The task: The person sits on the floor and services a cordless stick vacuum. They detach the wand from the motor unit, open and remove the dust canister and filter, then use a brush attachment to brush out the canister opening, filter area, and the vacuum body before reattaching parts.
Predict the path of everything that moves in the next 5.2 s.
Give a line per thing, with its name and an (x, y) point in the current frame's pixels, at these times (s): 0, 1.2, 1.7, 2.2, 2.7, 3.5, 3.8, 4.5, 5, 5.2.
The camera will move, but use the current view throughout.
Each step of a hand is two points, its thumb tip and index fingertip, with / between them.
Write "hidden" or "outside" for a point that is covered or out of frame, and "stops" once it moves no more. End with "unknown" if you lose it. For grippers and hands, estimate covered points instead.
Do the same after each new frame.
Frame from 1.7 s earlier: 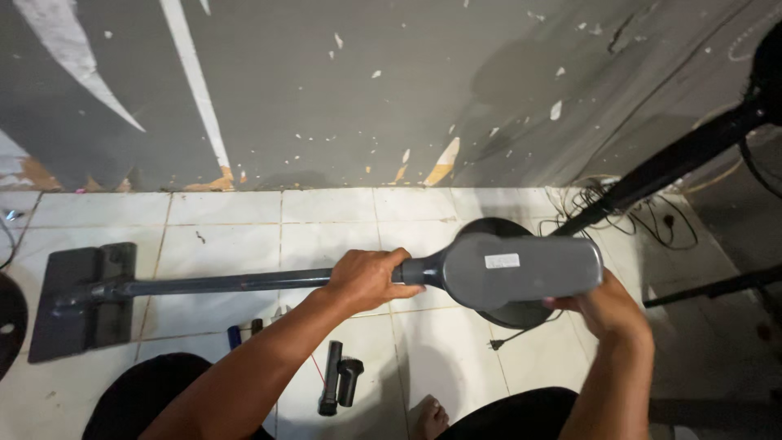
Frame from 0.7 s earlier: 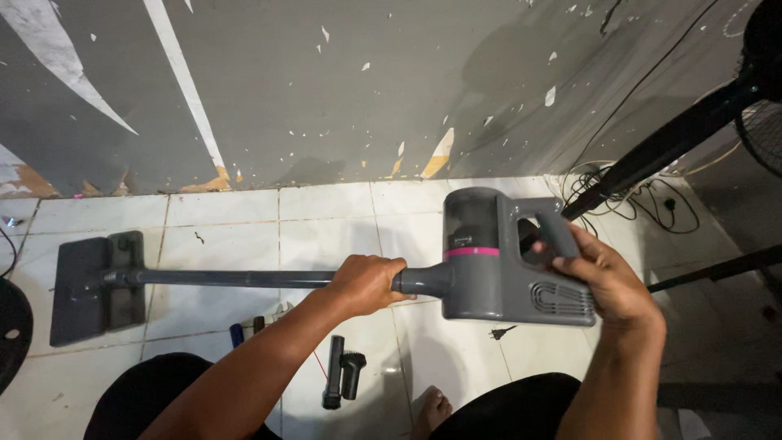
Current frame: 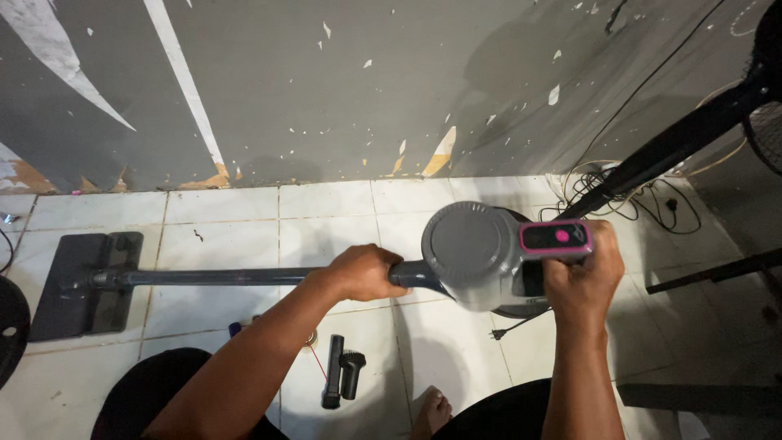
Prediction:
gray vacuum motor unit with pink ring: (495, 257) (491, 266) (504, 258) (550, 243) (483, 253) (407, 270) (415, 275) (404, 282) stops
plain gray wand tube: (308, 276) (301, 264) (294, 265) (303, 259) (301, 254) (306, 255) (311, 252) (307, 244) (340, 223) (353, 219)
gray wand tube with pink end: (178, 277) (167, 277) (160, 279) (158, 278) (160, 273) (153, 263) (163, 259) (149, 267) (174, 263) (194, 259)
rectangular gray vacuum floor head: (86, 285) (70, 301) (68, 294) (67, 292) (75, 290) (72, 270) (82, 265) (45, 285) (70, 289) (87, 288)
left hand: (410, 293)/(397, 279) (406, 275)/(382, 253) (405, 273)/(381, 263) (396, 266)/(383, 260) (389, 252)/(374, 249) (342, 266)/(330, 249) (331, 264)/(316, 249) (340, 255)/(318, 241) (362, 237)/(344, 216) (346, 249)/(335, 216)
right hand: (555, 241)/(569, 232) (549, 241)/(551, 217) (558, 255)/(554, 228) (620, 259)/(622, 238) (517, 244)/(519, 244) (432, 274)/(434, 278) (437, 280)/(438, 280) (432, 243)/(422, 252) (388, 222)/(393, 180) (396, 206)/(399, 190)

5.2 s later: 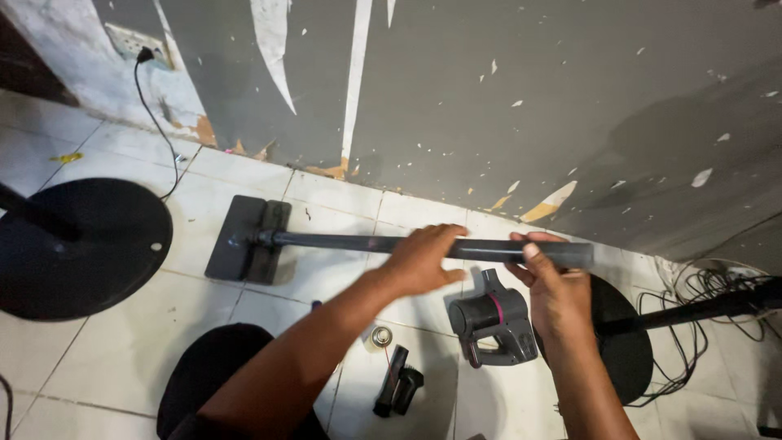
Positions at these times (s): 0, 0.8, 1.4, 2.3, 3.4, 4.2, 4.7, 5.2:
plain gray wand tube: (477, 249) (604, 264) (631, 284) (668, 270) (662, 254) (685, 256) (687, 287) (672, 259)
gray wand tube with pink end: (328, 241) (370, 237) (368, 249) (384, 265) (378, 272) (382, 267) (387, 272) (373, 257)
rectangular gray vacuum floor head: (248, 240) (285, 228) (244, 243) (265, 269) (263, 288) (268, 280) (267, 276) (252, 267)
left hand: (459, 274)/(457, 241) (439, 257)/(435, 245) (453, 276)/(444, 262) (473, 284)/(465, 271) (470, 279)/(461, 265) (471, 274)/(463, 263) (477, 287)/(470, 277) (464, 268)/(453, 252)
right hand: (530, 251)/(534, 236) (701, 258)/(680, 263) (747, 286)/(728, 296) (649, 260)/(635, 275) (608, 236)/(591, 245) (614, 242)/(593, 244) (658, 256)/(638, 272) (671, 255)/(628, 244)

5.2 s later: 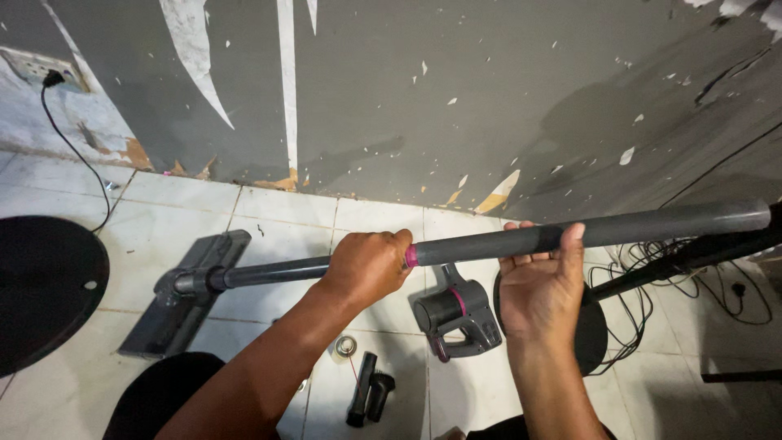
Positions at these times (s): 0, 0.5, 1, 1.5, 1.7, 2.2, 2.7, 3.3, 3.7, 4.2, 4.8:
plain gray wand tube: (580, 233) (619, 256) (456, 259) (398, 319) (393, 315) (399, 318) stops
gray wand tube with pink end: (318, 266) (331, 264) (323, 258) (317, 263) (317, 265) (325, 260) (349, 251) (461, 247) (525, 250) (474, 237) (485, 298)
rectangular gray vacuum floor head: (184, 293) (206, 293) (197, 277) (210, 283) (215, 275) (225, 270) (246, 264) (320, 263) (314, 270) (277, 251) (296, 249)
left hand: (410, 266)/(398, 252) (410, 264)/(399, 252) (397, 259)/(389, 246) (382, 268)/(374, 250) (385, 275)/(377, 254) (389, 270)/(382, 255) (416, 263)/(409, 239) (401, 305)/(401, 206) (375, 276)/(376, 251) (344, 240)/(349, 239) (361, 275)/(367, 264)
right hand: (587, 230)/(552, 224) (626, 227)/(614, 245) (445, 261)/(446, 256) (387, 311)/(402, 299) (382, 310)/(404, 304) (396, 299)/(410, 300) (407, 274)/(408, 253) (464, 242)/(476, 235) (544, 250)/(546, 247) (548, 230)/(575, 210) (427, 304)/(441, 294)

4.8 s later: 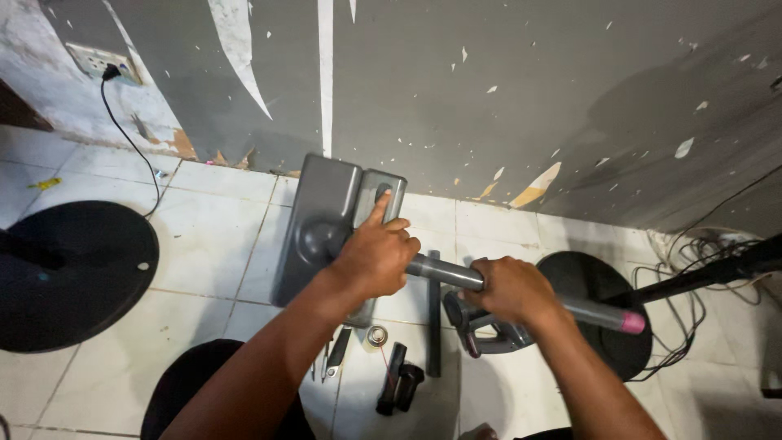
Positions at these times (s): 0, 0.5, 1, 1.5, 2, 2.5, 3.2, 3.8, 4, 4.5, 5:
gray wand tube with pink end: (525, 295) (525, 307) (506, 298) (532, 316) (525, 288) (528, 307) (535, 317) (537, 297) (544, 330) (540, 314) (539, 281)
rectangular gray vacuum floor head: (335, 238) (332, 273) (327, 268) (366, 235) (346, 285) (358, 248) (362, 245) (345, 258) (369, 239) (357, 255) (348, 298)
left hand: (398, 266)/(405, 255) (393, 298)/(391, 280) (383, 289)/(381, 273) (427, 272)/(431, 270) (404, 294)/(403, 276) (422, 272)/(424, 269) (423, 272)/(426, 273) (413, 287)/(418, 272) (429, 274)/(431, 270) (421, 271)/(424, 273) (406, 304)/(409, 278)
right hand: (464, 298)/(479, 288) (475, 313)/(477, 298) (473, 296)/(471, 284) (463, 311)/(464, 293) (473, 280)/(469, 266) (464, 302)/(459, 284) (459, 313)/(462, 302) (463, 308)/(474, 295) (464, 330)/(475, 322) (468, 311)/(468, 299) (477, 288)/(475, 277)

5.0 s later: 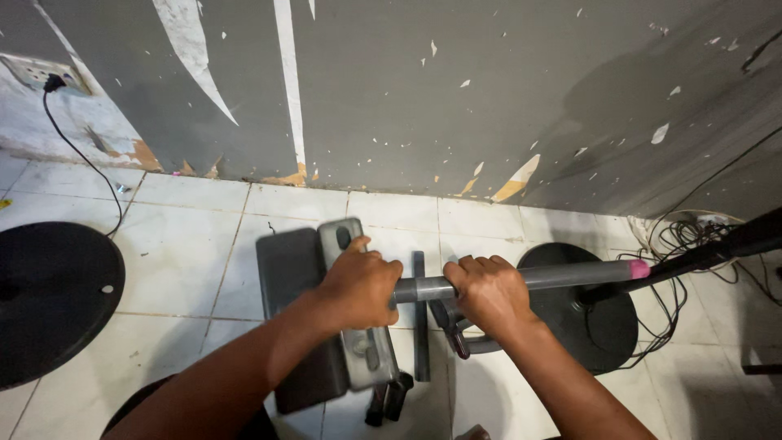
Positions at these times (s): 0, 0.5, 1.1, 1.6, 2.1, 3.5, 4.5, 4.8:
gray wand tube with pink end: (523, 280) (519, 311) (532, 296) (468, 338) (409, 314) hidden (408, 352) (408, 352)
rectangular gray vacuum floor head: (325, 312) (330, 285) (330, 316) (287, 258) (262, 238) (346, 347) (434, 269) (415, 285)
left hand: (387, 313)/(389, 286) (396, 294)/(399, 283) (385, 315)/(385, 289) (371, 273)/(373, 251) (352, 259)/(358, 254) (429, 318)/(446, 238) (366, 253)/(370, 228) (350, 238)/(354, 236)
right hand: (460, 291)/(458, 280) (451, 314)/(441, 288) (462, 277)/(468, 259) (428, 295)/(439, 263) (383, 253)/(406, 232) (428, 280)/(439, 286) (521, 245)/(495, 236) (486, 262)/(483, 244)

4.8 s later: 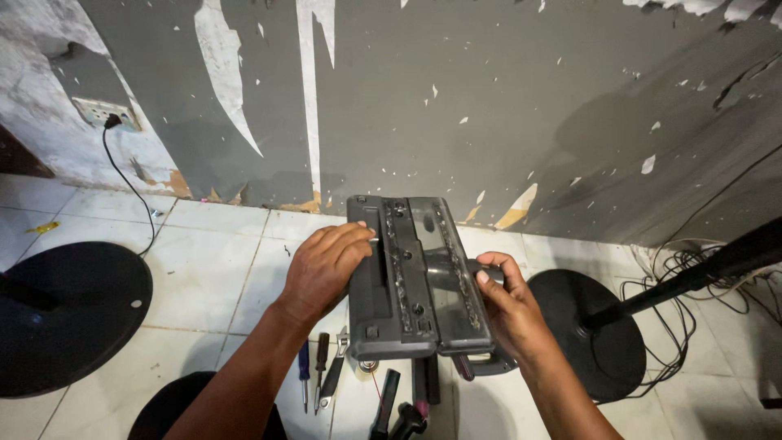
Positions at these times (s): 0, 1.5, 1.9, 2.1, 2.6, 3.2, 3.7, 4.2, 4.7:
gray vacuum motor unit with pink ring: (484, 358) (484, 358) (484, 358) (484, 358) (484, 358) (484, 358) (487, 325) (453, 253) (380, 291)
rectangular gray vacuum floor head: (413, 276) (416, 267) (378, 279) (367, 284) (363, 286) (361, 285) (361, 285) (361, 285) hidden
left hand: (361, 252)/(364, 250) (336, 285)/(315, 269) (343, 298)/(326, 282) (342, 307)/(321, 283) (350, 315)/(333, 298) (372, 333)/(355, 314) (370, 330)/(356, 312) (404, 242)/(396, 238) (306, 231)/(382, 206)
right hand: (484, 278)/(481, 261) (434, 280)/(425, 292) (396, 278)/(380, 293) (382, 283)/(361, 290) (365, 293)/(346, 315) (523, 350)/(530, 368) (506, 336)/(503, 333) (468, 280)/(465, 287) (430, 306)/(405, 327)

